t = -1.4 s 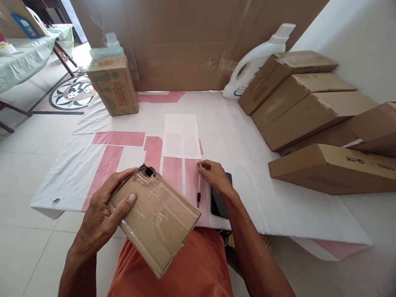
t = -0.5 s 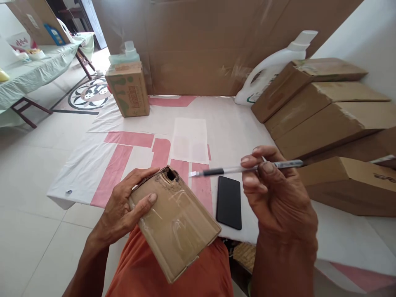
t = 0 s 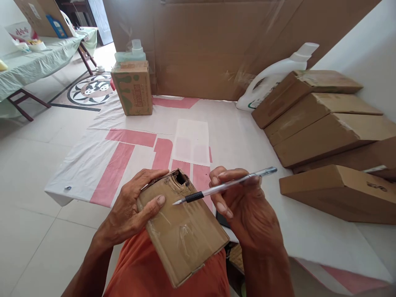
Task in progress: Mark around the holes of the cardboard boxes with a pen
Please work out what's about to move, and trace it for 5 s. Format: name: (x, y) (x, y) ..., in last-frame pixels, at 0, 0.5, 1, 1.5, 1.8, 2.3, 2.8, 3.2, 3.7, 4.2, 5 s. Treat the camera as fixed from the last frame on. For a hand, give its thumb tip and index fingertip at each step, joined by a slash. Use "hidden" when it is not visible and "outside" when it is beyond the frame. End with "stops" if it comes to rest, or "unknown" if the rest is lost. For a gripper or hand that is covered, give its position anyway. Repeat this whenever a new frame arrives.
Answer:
plain taped cardboard box with a hole: (183, 226) (183, 228) (193, 245) (197, 246) (197, 245) (195, 243) (193, 240) (193, 239) (194, 240) (198, 245) (199, 249)
clear pen with black grip: hidden (254, 196) (269, 226) hidden hidden hidden hidden hidden hidden hidden hidden
left hand: (165, 195)/(171, 173) (166, 196)/(172, 173) (181, 216)/(192, 184) (184, 217)/(195, 186) (184, 215)/(195, 185) (182, 212)/(193, 183) (181, 208)/(190, 183) (179, 205)/(188, 182) (181, 207)/(190, 183) (186, 213)/(196, 186) (189, 219)/(197, 192)
right hand: (256, 171)/(224, 178) (287, 192)/(262, 190) (293, 219)/(254, 205) (252, 220)/(241, 218) (251, 217)/(234, 213) (247, 212)/(234, 207) (230, 206)/(222, 204) (235, 207)/(226, 204) (265, 224)/(242, 204) (252, 218)/(242, 213) (231, 220)/(224, 222)

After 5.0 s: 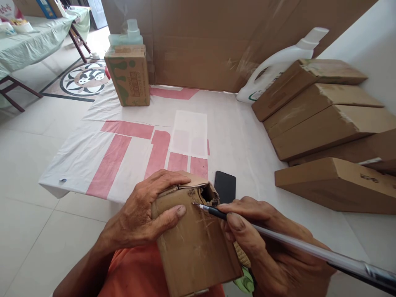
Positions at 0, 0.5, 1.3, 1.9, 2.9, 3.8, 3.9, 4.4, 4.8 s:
plain taped cardboard box with a hole: (195, 239) (193, 235) (177, 219) (176, 222) (178, 226) (162, 227) (163, 225) (180, 217) (180, 215)
clear pen with black grip: hidden (222, 179) (208, 165) (200, 165) stops
black smartphone: (225, 187) (225, 187) (225, 187) (234, 194) hidden hidden hidden (274, 217) (244, 204)
left hand: (185, 210)/(194, 183) (181, 203)/(190, 178) (164, 190)/(166, 171) (165, 187)/(168, 170) (174, 188)/(175, 171) (170, 186)/(174, 172) (169, 185)/(174, 171) (166, 183)/(170, 168) (166, 179)/(169, 166)

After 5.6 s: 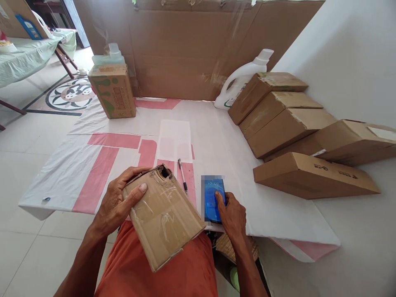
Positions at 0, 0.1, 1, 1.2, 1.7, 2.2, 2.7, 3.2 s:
plain taped cardboard box with a hole: (163, 216) (163, 216) (152, 191) (149, 190) (147, 167) (123, 163) (130, 150) (122, 163)
right hand: (218, 192)/(219, 198) (217, 193)/(218, 197) (164, 195)/(164, 187) (172, 170)/(165, 180) (168, 177)/(168, 164) (153, 158)/(152, 151) (143, 163)/(149, 151) (148, 179)/(153, 154)

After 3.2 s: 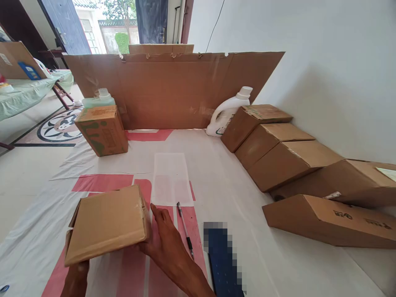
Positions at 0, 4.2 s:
green-printed coconut cardboard box: (103, 130) (146, 267)
left hand: (89, 246)/(90, 222) outside/(93, 254)
right hand: (140, 247)/(147, 205) (185, 282)/(182, 222)

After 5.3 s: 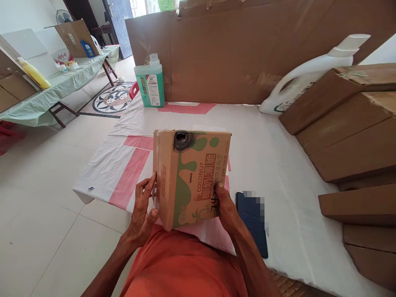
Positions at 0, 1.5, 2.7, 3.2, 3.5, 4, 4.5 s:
clear pen with black grip: hidden (225, 191) (290, 243) (235, 228) (228, 227) (228, 228) (237, 228)
green-printed coconut cardboard box: (192, 178) (161, 210) (184, 234) (172, 231) (169, 233) (170, 230) (170, 230)
left hand: (153, 209)/(151, 174) (142, 172)/(135, 154) (172, 176)/(177, 167) (162, 184)/(168, 173) (164, 183)/(168, 176) (170, 187)/(169, 174) (170, 188)/(170, 174)
right hand: (217, 181)/(194, 178) (188, 212)/(189, 185) (235, 204)/(230, 192) (193, 204)/(188, 194) (189, 205)/(193, 196) (194, 206)/(193, 198) (200, 205)/(201, 199)

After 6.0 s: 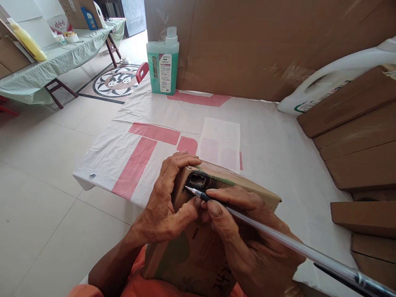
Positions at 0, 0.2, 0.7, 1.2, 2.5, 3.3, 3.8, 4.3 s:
clear pen with black grip: (282, 238) (280, 241) (386, 230) (263, 160) (223, 164) stops
black smartphone: (282, 215) (282, 215) (282, 215) (282, 215) (266, 229) hidden (200, 223) (200, 221)
green-printed coconut cardboard box: (198, 243) (196, 243) (201, 231) (185, 222) (203, 233) (190, 242) (210, 220) (227, 200)
left hand: (202, 199)/(201, 164) (195, 200)/(198, 164) (189, 196)/(189, 163) (169, 180)/(161, 155) (181, 184)/(178, 160) (190, 182)/(186, 159) unknown
right hand: (208, 200)/(206, 195) (206, 203)/(203, 203) (245, 171)/(241, 177) (240, 175)/(246, 173) (254, 223)/(252, 222) (277, 205)/(198, 223) (214, 198)/(189, 202) (225, 203)/(192, 205)

